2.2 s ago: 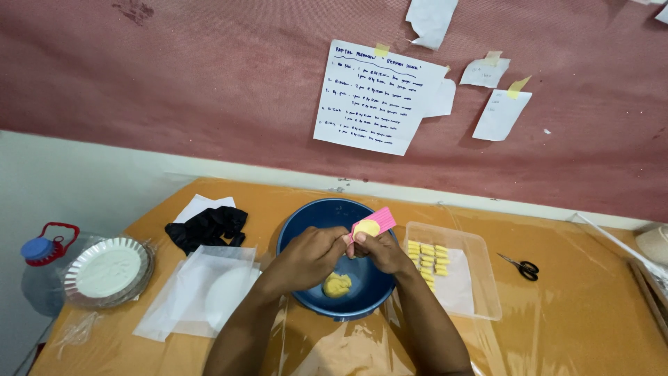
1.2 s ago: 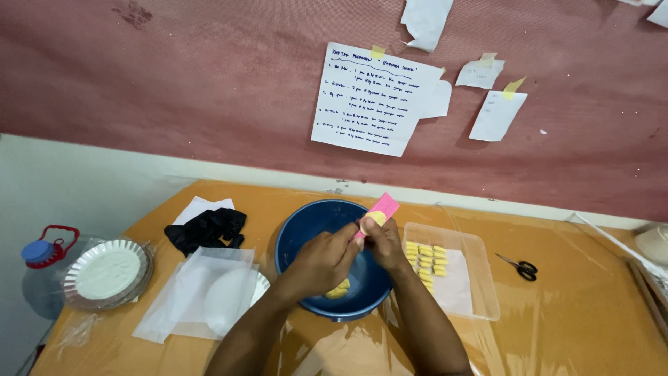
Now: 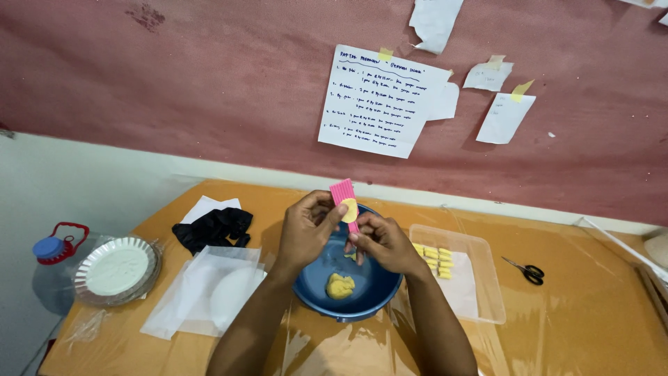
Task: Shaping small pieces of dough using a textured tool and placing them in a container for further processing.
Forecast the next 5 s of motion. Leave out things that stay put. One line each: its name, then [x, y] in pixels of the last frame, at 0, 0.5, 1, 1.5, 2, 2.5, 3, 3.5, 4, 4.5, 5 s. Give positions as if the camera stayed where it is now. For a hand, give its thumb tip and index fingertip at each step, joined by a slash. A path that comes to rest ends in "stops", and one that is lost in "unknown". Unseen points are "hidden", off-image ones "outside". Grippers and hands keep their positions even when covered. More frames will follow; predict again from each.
pink ridged paddle: [347, 205] [339, 211] [339, 210] [341, 212] [337, 214] stops
small yellow dough piece: [349, 210] [340, 213] [340, 212] [343, 215] [339, 217] stops
left hand: [346, 208]/[342, 202] [353, 222]/[347, 213] [358, 218]/[353, 202] [361, 223]/[354, 203] [355, 219]/[352, 204] [353, 222]/[348, 202] [355, 219]/[348, 203] [350, 218]/[340, 213] [348, 215]/[339, 201] [350, 215]/[339, 199] [344, 210]/[336, 200]

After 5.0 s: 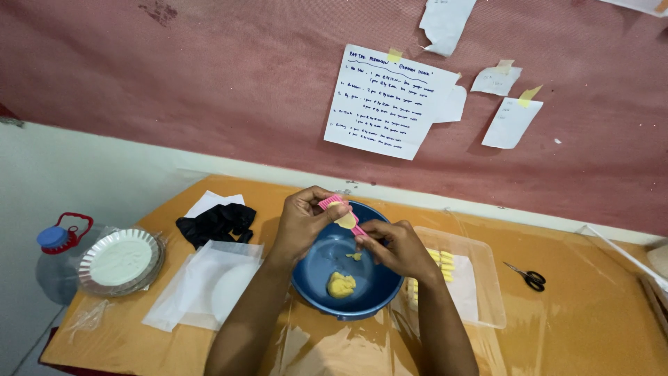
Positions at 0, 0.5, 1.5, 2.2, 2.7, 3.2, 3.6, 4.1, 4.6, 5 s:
pink ridged paddle: [342, 214] [341, 217] [357, 199] [356, 202] [350, 204] [347, 203] stops
small yellow dough piece: [342, 215] [342, 219] [356, 193] [355, 198] [349, 199] [347, 198] [343, 201] stops
left hand: [350, 209]/[342, 199] [344, 207]/[337, 201] [353, 212]/[348, 194] [352, 210]/[349, 205] [355, 209]/[349, 217] [360, 213]/[349, 216] [360, 213]/[351, 213] [359, 207]/[352, 198] [354, 203]/[346, 196] [355, 202]/[345, 187]
right hand: [361, 238]/[352, 235] [360, 238]/[352, 237] [370, 227]/[363, 225] [367, 231]/[357, 222] [363, 233]/[353, 223] stops

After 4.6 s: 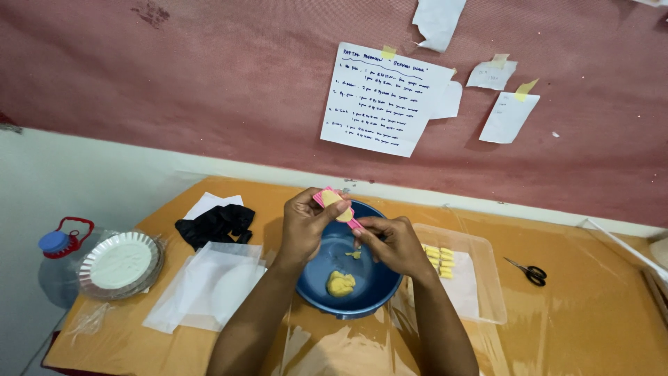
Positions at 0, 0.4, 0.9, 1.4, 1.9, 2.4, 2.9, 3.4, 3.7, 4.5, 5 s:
pink ridged paddle: [337, 207] [338, 206] [343, 207] [344, 207] [347, 201] [340, 206] [338, 206] [338, 207] [348, 200] [372, 186] [387, 194]
small yellow dough piece: [336, 204] [338, 204] [341, 204] [342, 205] [345, 196] [338, 201] [336, 200] [336, 203] [346, 194] [374, 179] [392, 190]
left hand: [349, 203]/[341, 195] [350, 201]/[340, 186] [341, 201]/[333, 184] [333, 195]/[332, 183] [363, 226]/[305, 155] [356, 212]/[355, 210] [356, 211]/[346, 223] [356, 215]/[351, 215] [359, 224]/[353, 203] [366, 228]/[363, 226] [362, 222]/[362, 220]
right hand: [356, 231]/[350, 226] [357, 232]/[351, 227] [360, 232]/[353, 226] [361, 232]/[353, 225] [362, 231]/[355, 229] [356, 236]/[352, 233] [355, 237]/[349, 235] [357, 236]/[351, 235] [359, 232]/[357, 228] [363, 215]/[360, 217] [364, 216]/[361, 205]

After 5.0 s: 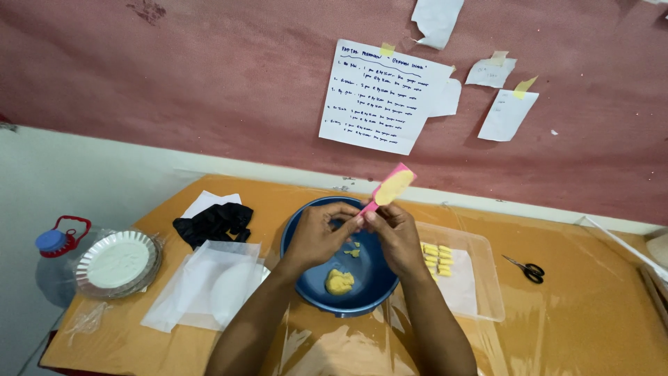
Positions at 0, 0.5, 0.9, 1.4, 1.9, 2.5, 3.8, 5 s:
pink ridged paddle: [388, 191] [382, 204] [382, 210] [378, 212] [377, 215] [371, 216] [361, 219] [353, 198]
small yellow dough piece: [394, 187] [390, 199] [389, 208] [386, 208] [385, 213] [382, 212] [382, 208] [561, 188]
left hand: [364, 219]/[364, 218] [354, 228]/[355, 226] [352, 230]/[353, 229] [347, 232]/[348, 232] [347, 236]/[348, 234] [339, 239]/[340, 236] [331, 239]/[331, 236] [326, 225]/[328, 222]
right hand: [365, 213]/[362, 202] [375, 207]/[447, 174] [354, 221]/[423, 171] [381, 207]/[446, 166] [353, 228]/[409, 168] [367, 220]/[420, 164] [379, 215]/[392, 208] [565, 192]/[557, 185]

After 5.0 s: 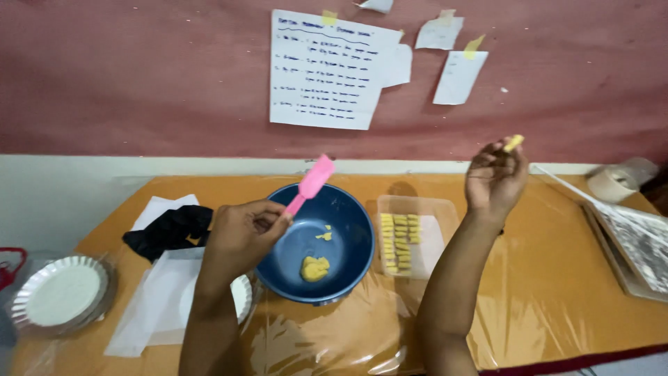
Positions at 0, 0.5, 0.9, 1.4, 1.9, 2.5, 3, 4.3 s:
pink ridged paddle: [312, 184] [307, 174] [300, 174] [291, 171] [273, 171] [282, 170] [279, 163] [303, 177]
small yellow dough piece: [514, 143] [452, 206] [417, 243] hidden hidden hidden hidden hidden
large yellow dough lump: [314, 268] [314, 268] [314, 268] [314, 268] [314, 268] [314, 268] [313, 267] [292, 219]
left hand: [288, 217]/[290, 214] [286, 204]/[285, 206] [283, 203]/[281, 205] [271, 204]/[271, 206] [298, 207]/[291, 174] [302, 208]/[296, 175] [297, 197]/[304, 190] [310, 227]/[289, 215]
right hand: [517, 146]/[510, 141] [424, 229]/[419, 223] [421, 249]/[416, 242] [421, 249]/[417, 241] [336, 243]/[328, 235] [335, 241]/[325, 237] [333, 266]/[323, 256] [332, 207]/[331, 197]

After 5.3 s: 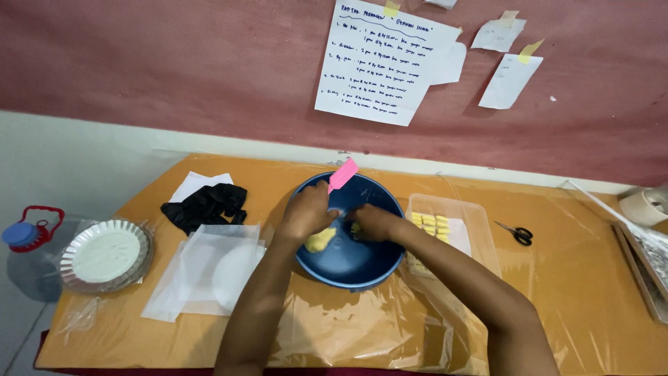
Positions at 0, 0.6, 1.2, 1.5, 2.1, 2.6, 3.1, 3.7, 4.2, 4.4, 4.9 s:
pink ridged paddle: [340, 176] [337, 172] [351, 186] [353, 186] [366, 201] [371, 209] [371, 216] [371, 204] [375, 206] stops
large yellow dough lump: [319, 240] [331, 260] stops
small yellow dough piece: [356, 227] [359, 208] [365, 178] [365, 178] [380, 193] [387, 203] [388, 211] [379, 198] [382, 203] [380, 202] [377, 206]
left hand: [338, 214]/[324, 196] [337, 208]/[322, 193] [347, 203]/[331, 211] [349, 200]/[333, 210] [360, 212]/[340, 223] [366, 217]/[346, 228] [364, 227]/[345, 240] [367, 213]/[348, 231] stops
right hand: [352, 236]/[347, 225] [354, 229]/[353, 230] [370, 184]/[370, 179] [363, 190]/[362, 184] [382, 194]/[378, 185] [388, 202]/[384, 198] [382, 214]/[378, 211] [391, 186]/[373, 202] [391, 189]/[380, 210] [389, 189]/[379, 208] [385, 192]/[373, 212]

